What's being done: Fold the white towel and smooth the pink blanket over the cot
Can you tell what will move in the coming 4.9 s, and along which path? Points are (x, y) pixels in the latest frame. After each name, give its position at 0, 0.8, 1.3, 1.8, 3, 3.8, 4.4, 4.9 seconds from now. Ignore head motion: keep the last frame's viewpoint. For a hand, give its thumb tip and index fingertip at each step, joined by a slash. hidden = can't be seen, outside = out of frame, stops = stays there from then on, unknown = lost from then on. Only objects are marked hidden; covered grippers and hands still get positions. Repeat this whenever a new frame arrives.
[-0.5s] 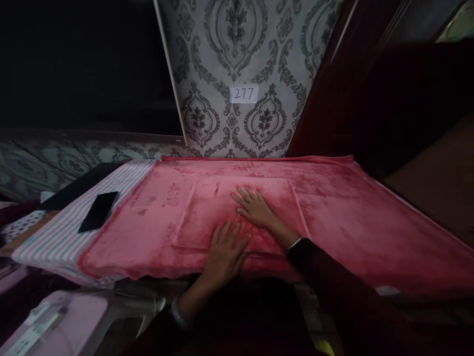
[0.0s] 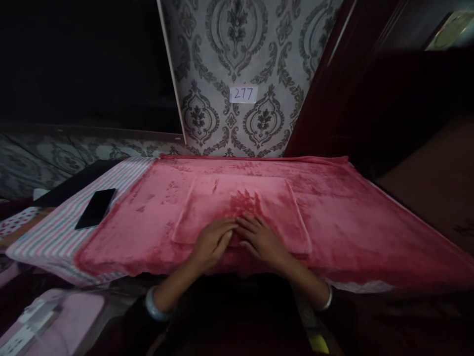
left hand: (231, 234)/(242, 227) (252, 185)/(253, 177) (250, 183)/(251, 176) (278, 204)/(287, 197) (274, 192)/(274, 179) (224, 221)/(222, 205) (193, 210)/(183, 200) (191, 215)/(186, 205)
right hand: (239, 243)/(231, 227) (242, 257)/(231, 235) (253, 228)/(247, 210) (250, 230)/(246, 210) (277, 212)/(276, 194) (270, 214)/(272, 201) (280, 208)/(287, 197) (291, 212)/(289, 202)

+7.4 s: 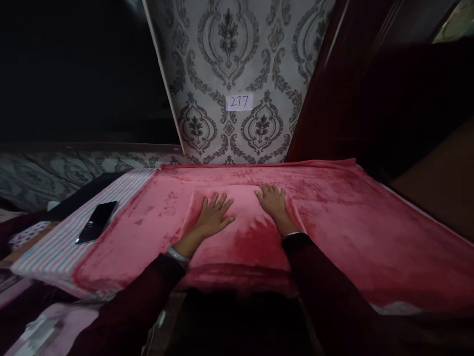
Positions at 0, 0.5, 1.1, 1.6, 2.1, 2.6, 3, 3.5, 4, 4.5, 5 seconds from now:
folded pink plush blanket: (241, 221) (241, 221) (241, 221) (241, 221) (243, 226) (251, 207) (250, 226) (235, 218) stops
right hand: (258, 192)/(260, 187) (268, 197)/(270, 188) (280, 250)/(276, 229) (292, 271)/(295, 246) (309, 269)/(303, 241) (363, 218)/(363, 209) (343, 156)/(340, 154) (309, 243)/(304, 237) (303, 242)/(301, 235) (290, 233)/(284, 222) (249, 229)/(246, 213)

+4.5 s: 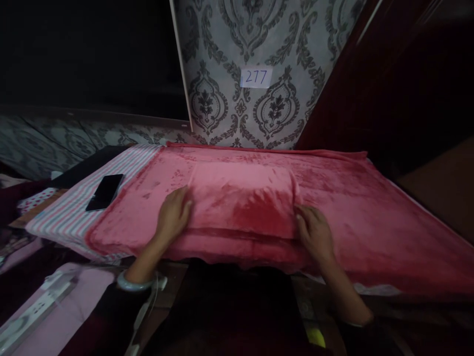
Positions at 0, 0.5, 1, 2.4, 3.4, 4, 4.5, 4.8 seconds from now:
left hand: (194, 202)/(193, 191) (244, 217)/(246, 198) (213, 209)/(210, 193) (209, 167)/(204, 163) (229, 198)/(226, 183) (230, 215)/(231, 196) (241, 229)/(242, 209) (241, 238)/(248, 219)
right hand: (295, 215)/(289, 205) (253, 210)/(251, 194) (277, 216)/(277, 201) (272, 173)/(274, 170) (253, 196)/(254, 183) (260, 210)/(258, 196) (254, 220)/(250, 205) (251, 212)/(242, 202)

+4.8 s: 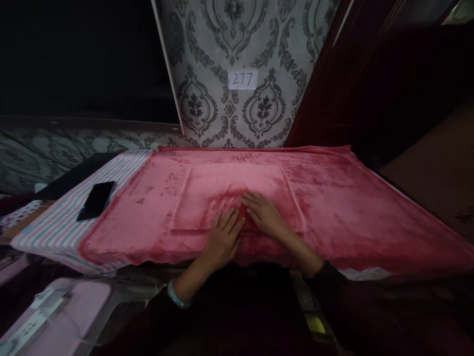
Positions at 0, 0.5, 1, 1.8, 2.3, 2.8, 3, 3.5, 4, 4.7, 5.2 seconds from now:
left hand: (238, 235)/(243, 217) (241, 240)/(246, 222) (241, 238)/(247, 218) (214, 227)/(215, 209) (215, 232)/(215, 212) (210, 226)/(213, 209) (225, 228)/(227, 209) (276, 248)/(281, 221) (274, 247)/(280, 221) (231, 212)/(235, 198) (224, 215)/(220, 197)
right hand: (246, 210)/(237, 200) (228, 189)/(223, 178) (226, 177)/(222, 169) (196, 198)/(187, 187) (192, 175)/(190, 168) (206, 180)/(202, 172) (238, 192)/(231, 182) (249, 185)/(243, 175) (256, 167)/(253, 162) (238, 201)/(231, 190) (233, 208)/(227, 195)

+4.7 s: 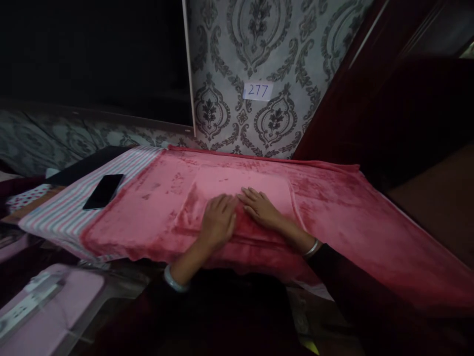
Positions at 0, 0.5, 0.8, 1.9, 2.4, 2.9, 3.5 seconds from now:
left hand: (235, 217)/(240, 204) (227, 220)/(225, 201) (205, 218)/(204, 202) (190, 202)/(185, 194) unknown
right hand: (242, 207)/(236, 196) (236, 213)/(232, 200) (270, 224)/(266, 210) (294, 221)/(296, 213) unknown

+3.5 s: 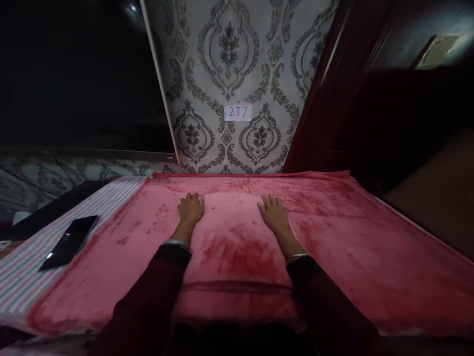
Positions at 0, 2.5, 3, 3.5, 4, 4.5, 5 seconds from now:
left hand: (202, 198)/(197, 195) (187, 222)/(183, 225) (186, 213)/(188, 207) (190, 214)/(182, 205) (228, 213)/(225, 201) (208, 219)/(204, 206) (239, 252)/(239, 231)
right hand: (260, 204)/(262, 197) (281, 232)/(276, 231) (290, 227)/(284, 217) unknown

